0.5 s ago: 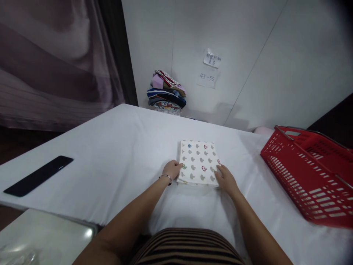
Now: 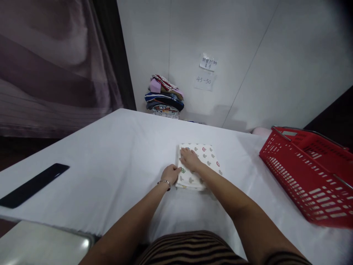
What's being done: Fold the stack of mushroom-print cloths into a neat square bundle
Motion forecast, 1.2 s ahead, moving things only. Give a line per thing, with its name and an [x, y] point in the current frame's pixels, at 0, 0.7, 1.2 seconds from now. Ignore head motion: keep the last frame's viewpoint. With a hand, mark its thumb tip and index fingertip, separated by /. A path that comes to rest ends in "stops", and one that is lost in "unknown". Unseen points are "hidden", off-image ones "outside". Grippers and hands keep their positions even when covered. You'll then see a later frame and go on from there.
left hand: [180, 168]/[178, 173] [181, 169]/[178, 172] [182, 168]/[176, 165]
right hand: [181, 159]/[179, 151] [177, 156]/[176, 150] [214, 158]/[219, 154]

